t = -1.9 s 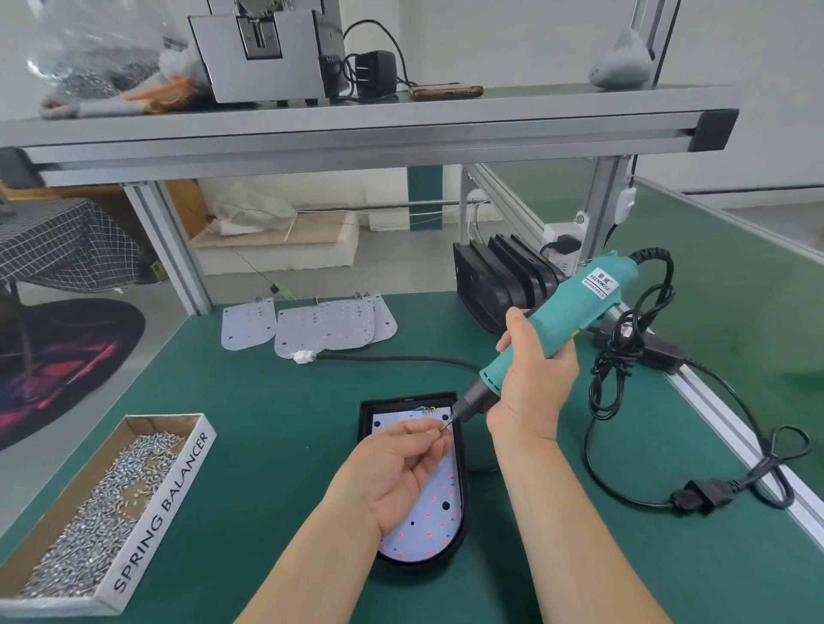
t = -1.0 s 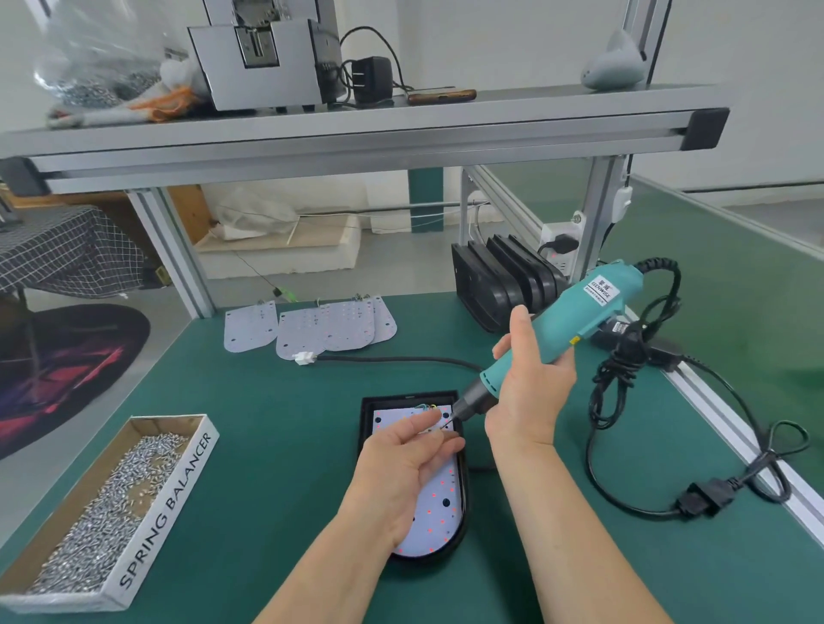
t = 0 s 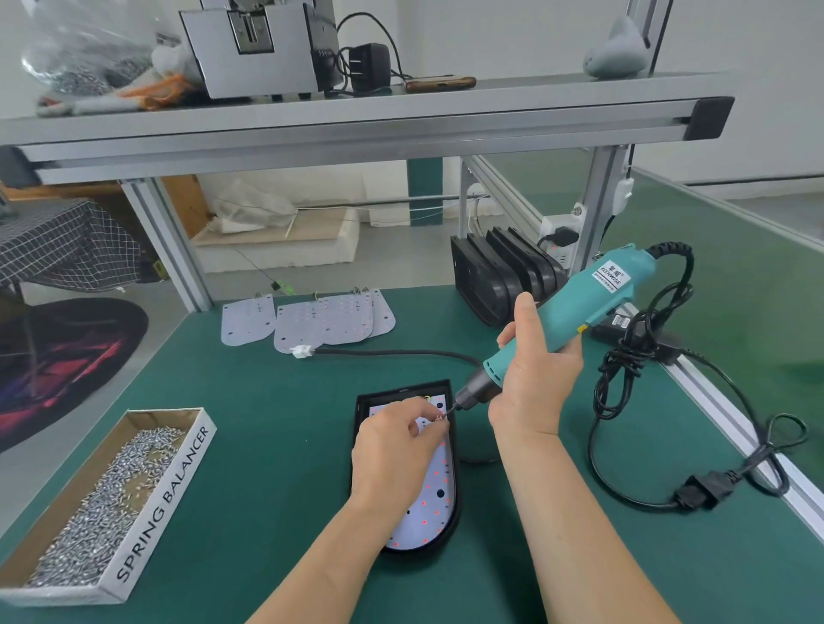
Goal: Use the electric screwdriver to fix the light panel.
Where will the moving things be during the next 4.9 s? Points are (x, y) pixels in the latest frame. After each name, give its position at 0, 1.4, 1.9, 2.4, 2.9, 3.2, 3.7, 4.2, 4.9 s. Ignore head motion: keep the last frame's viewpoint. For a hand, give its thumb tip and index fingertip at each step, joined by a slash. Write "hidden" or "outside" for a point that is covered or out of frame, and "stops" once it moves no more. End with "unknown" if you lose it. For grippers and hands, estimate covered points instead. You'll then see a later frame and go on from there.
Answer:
teal electric screwdriver: (564, 319) (504, 304) (489, 304) (486, 306) (498, 302) (545, 321) (591, 358) (609, 358) (619, 355)
left hand: (440, 416)/(443, 424) (441, 426)/(443, 412) (442, 425)/(442, 410) (443, 425)/(443, 407) (440, 433)/(440, 428) (402, 439)/(425, 421) (416, 421)/(421, 434) (424, 443)/(433, 446) (437, 447)/(448, 450)
right hand: (521, 295)/(532, 314) (478, 293)/(490, 314) (460, 293)/(477, 314) (455, 297)/(472, 317) (462, 290)/(473, 305) (505, 299)/(518, 305) (551, 322)/(561, 337) (564, 322)/(576, 338) (573, 321)/(580, 337)

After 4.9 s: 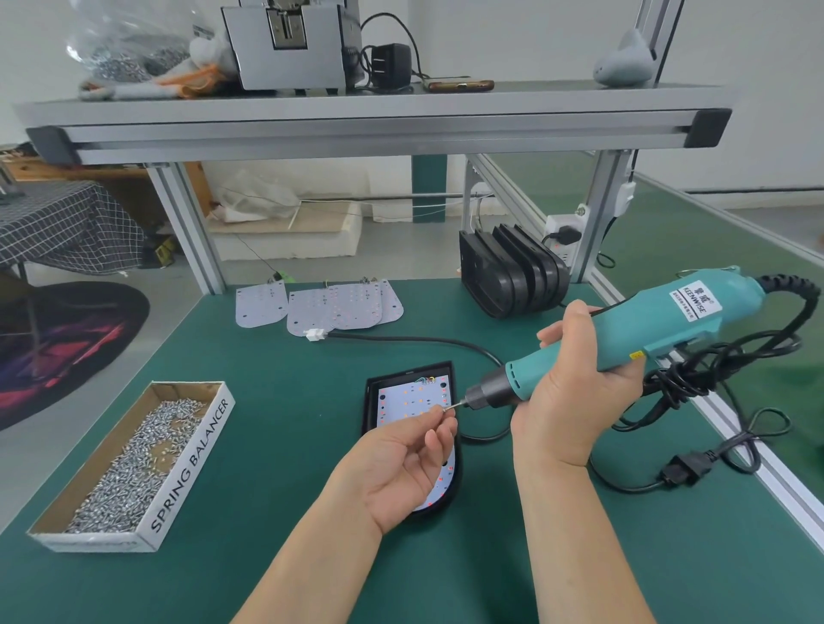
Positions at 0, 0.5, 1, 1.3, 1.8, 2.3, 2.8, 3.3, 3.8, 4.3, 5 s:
teal electric screwdriver: (618, 336) (601, 327) (500, 343) (489, 350) (477, 355) (491, 370) (537, 336) (549, 321) (541, 318) (537, 330) (548, 324)
left hand: (449, 418)/(459, 422) (437, 415)/(449, 416) (409, 433)/(353, 437) (417, 431)/(392, 435) (418, 429)/(377, 429) (418, 430)/(395, 431) (365, 408)/(359, 424) (377, 387)/(385, 397) (396, 412)/(401, 410) (400, 422)/(391, 413) (384, 412)/(348, 438)
right hand: (578, 305)/(584, 319) (564, 300)/(573, 317) (459, 330)/(469, 345) (449, 342)/(459, 359) (436, 349)/(452, 369) (447, 357)/(454, 367) (493, 310)/(499, 326) (536, 286)/(532, 306) (517, 287)/(517, 306) (514, 299)/(516, 318) (539, 291)/(538, 309)

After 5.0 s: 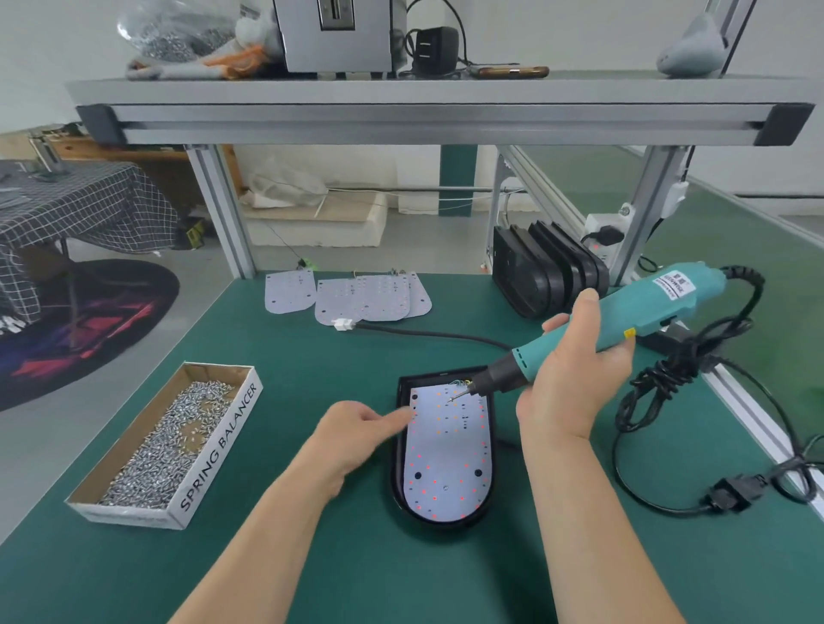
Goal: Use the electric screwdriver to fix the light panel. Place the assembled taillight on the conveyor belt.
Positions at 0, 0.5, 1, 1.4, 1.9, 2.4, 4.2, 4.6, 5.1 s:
teal electric screwdriver: (595, 329) (525, 294) (505, 297) (486, 296) (616, 303) (630, 399) stops
assembled taillight (LED panel in black housing): (445, 446) (468, 450) (466, 449) (465, 451) (471, 449) (473, 441) hidden hidden hidden
left hand: (412, 409)/(374, 432) (456, 431)/(449, 424) (455, 431)/(452, 423) (455, 432)/(450, 425) (451, 429)/(447, 424) (454, 420)/(445, 424) unknown
right hand: (587, 294)/(584, 313) (495, 278)/(503, 295) (476, 284)/(489, 303) (456, 287)/(476, 309) (596, 273)/(608, 291) (606, 367)/(645, 335) unknown

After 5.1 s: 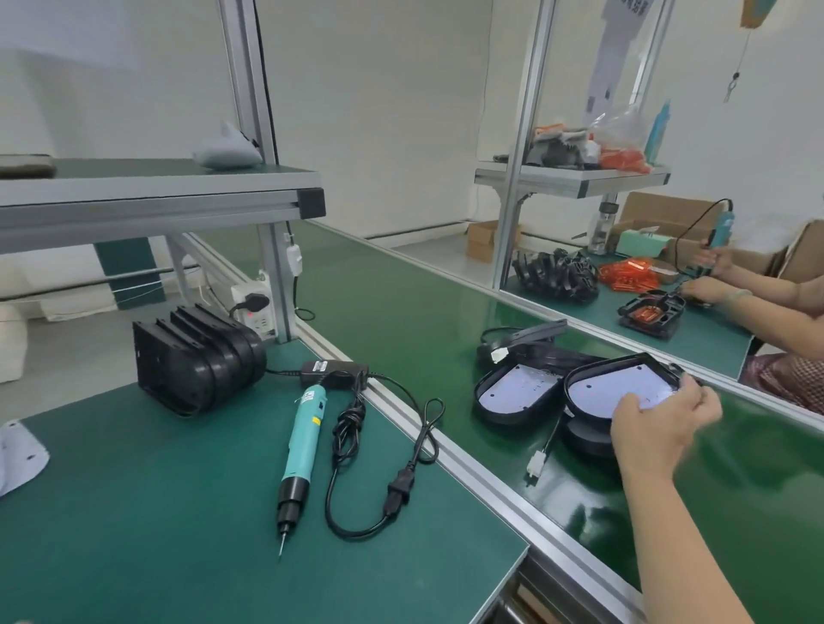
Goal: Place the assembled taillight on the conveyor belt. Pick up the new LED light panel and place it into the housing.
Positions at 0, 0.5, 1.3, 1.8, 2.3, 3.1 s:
black taillight housing: (169, 368) (169, 368) (169, 368) (169, 368) (169, 368) (149, 380)

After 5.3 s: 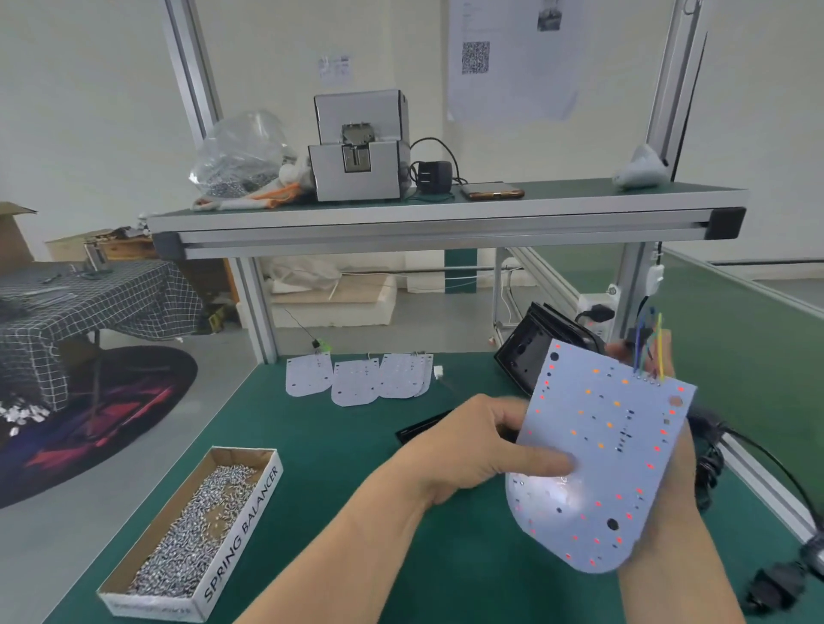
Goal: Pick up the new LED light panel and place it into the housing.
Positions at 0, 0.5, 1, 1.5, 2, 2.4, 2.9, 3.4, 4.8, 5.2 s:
white LED panel with black cable: (599, 453) (447, 293) (404, 407) (413, 389) (408, 363) (447, 414) (437, 426) (350, 369) (427, 391) (469, 410)
black taillight housing: (425, 430) (425, 430) (425, 430) (425, 430) (496, 474) (481, 454) (471, 458) (374, 426) (474, 443) (480, 441)
left hand: (562, 462)/(566, 441) (441, 305)/(454, 291) (387, 409)/(396, 410) (397, 395)/(412, 394) (396, 370)/(411, 367) (431, 415)/(449, 416) (420, 421)/(442, 422) (330, 369)/(360, 366) (406, 385)/(433, 381) (453, 399)/(487, 409)

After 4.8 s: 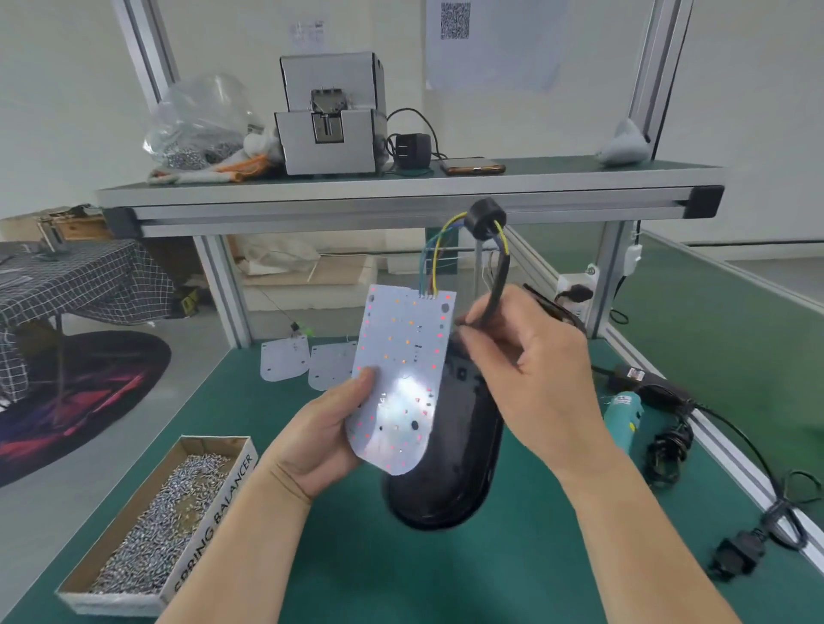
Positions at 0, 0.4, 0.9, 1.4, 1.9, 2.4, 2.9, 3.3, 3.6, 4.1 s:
white LED panel with black cable: (402, 377) (444, 396) (417, 372) (392, 403) (392, 447) (365, 438) (394, 457) (392, 465) (400, 468) (419, 475)
black taillight housing: (448, 437) (450, 438) (454, 440) (449, 449) (458, 481) (426, 470) (424, 455) (424, 482) (417, 468) (417, 447)
left hand: (382, 370)/(411, 365) (431, 383)/(466, 393) (388, 358)/(415, 352) (359, 392)/(393, 384) (367, 432)/(394, 423) (336, 415)/(370, 405) (357, 422)/(393, 417) (361, 433)/(392, 436) (376, 440)/(397, 457) (384, 474)/(419, 452)
right hand: (466, 327)/(472, 326) (470, 344)/(476, 331) (463, 369)/(459, 366) (486, 346)/(472, 322) (467, 397)/(474, 376) (449, 410)/(439, 378) (453, 388)/(451, 374) (441, 417)/(427, 397) (437, 414)/(448, 379) (443, 407)/(430, 399)

